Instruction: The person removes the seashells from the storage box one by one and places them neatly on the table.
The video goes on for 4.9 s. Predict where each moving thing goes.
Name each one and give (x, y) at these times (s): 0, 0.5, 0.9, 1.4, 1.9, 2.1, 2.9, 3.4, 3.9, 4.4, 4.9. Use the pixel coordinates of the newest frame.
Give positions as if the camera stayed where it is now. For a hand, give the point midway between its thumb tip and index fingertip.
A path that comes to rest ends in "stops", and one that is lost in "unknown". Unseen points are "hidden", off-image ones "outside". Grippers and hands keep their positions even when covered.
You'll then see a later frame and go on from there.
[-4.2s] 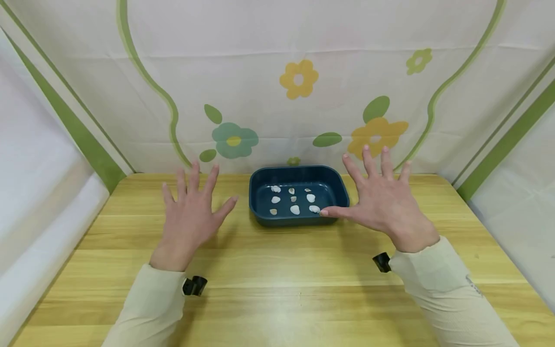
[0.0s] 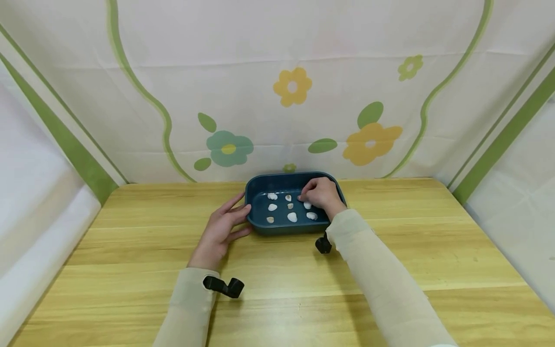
small gray seashell: (301, 199) (302, 197) (297, 194) (294, 183) (295, 184) (295, 194) (263, 253) stops
right hand: (301, 197) (301, 196) (297, 194) (294, 181) (296, 183) (295, 194) (262, 254) stops

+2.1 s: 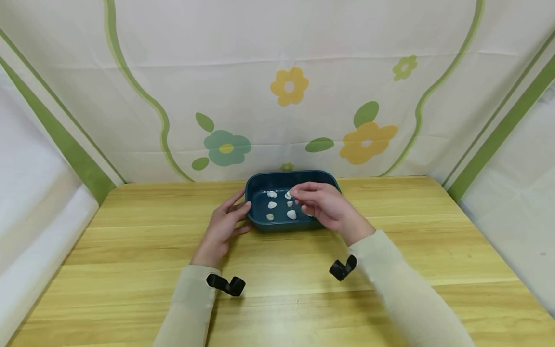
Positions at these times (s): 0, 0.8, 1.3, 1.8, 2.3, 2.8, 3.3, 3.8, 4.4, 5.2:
small gray seashell: (292, 193) (261, 251) stops
right hand: (292, 193) (260, 252) (259, 248) (259, 249) (260, 249) (261, 249) (261, 249) (262, 251) (261, 251) (304, 220)

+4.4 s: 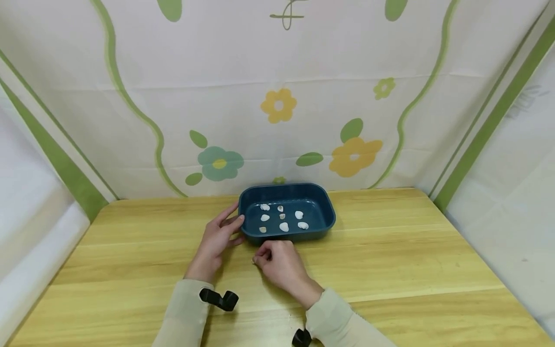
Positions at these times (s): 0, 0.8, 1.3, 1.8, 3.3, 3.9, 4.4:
white rounded seashell: (298, 215) (298, 215) (298, 215) (298, 215) (298, 215) (294, 215) (289, 207)
right hand: (254, 262) (295, 230) (297, 204) (296, 211) (297, 216) (294, 215) (288, 208)

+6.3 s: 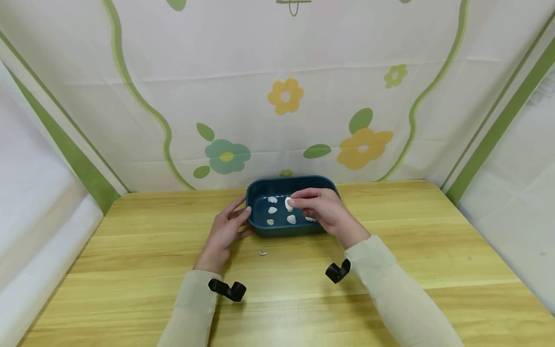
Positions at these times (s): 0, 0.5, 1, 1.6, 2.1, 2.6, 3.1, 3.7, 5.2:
white rounded seashell: (289, 203) (285, 221) (287, 244) (292, 252) (296, 249) stops
right hand: (290, 200) (287, 219) (288, 242) (292, 251) (296, 247) stops

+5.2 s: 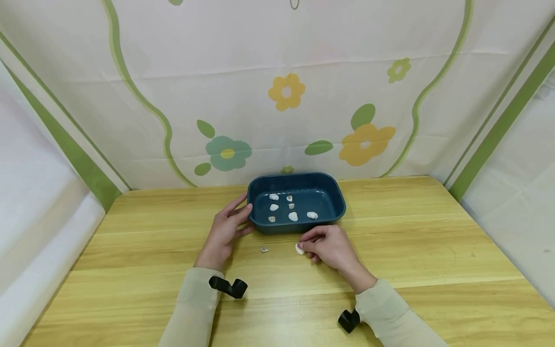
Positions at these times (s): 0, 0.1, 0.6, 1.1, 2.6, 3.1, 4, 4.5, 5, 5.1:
white ridged seashell: (312, 215) (312, 215) (312, 215) (312, 215) (309, 215) (302, 214) stops
right hand: (300, 245) (300, 245) (301, 242) (307, 233) (308, 210) (303, 213) stops

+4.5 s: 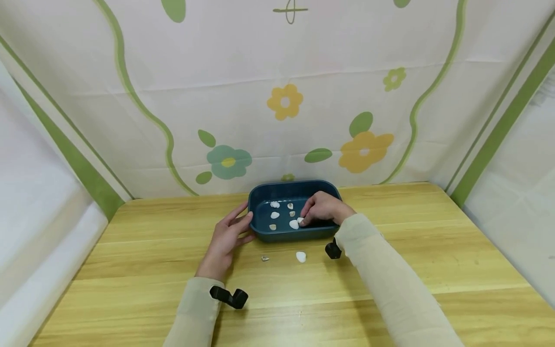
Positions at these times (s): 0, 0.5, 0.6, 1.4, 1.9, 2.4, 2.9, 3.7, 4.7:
white ridged seashell: (301, 221) (300, 219) (301, 219) (300, 217) (298, 214) (295, 204) (298, 193) (325, 246) (327, 252)
right hand: (301, 221) (301, 220) (301, 221) (301, 218) (298, 213) (295, 201) (301, 192) (328, 248) (328, 252)

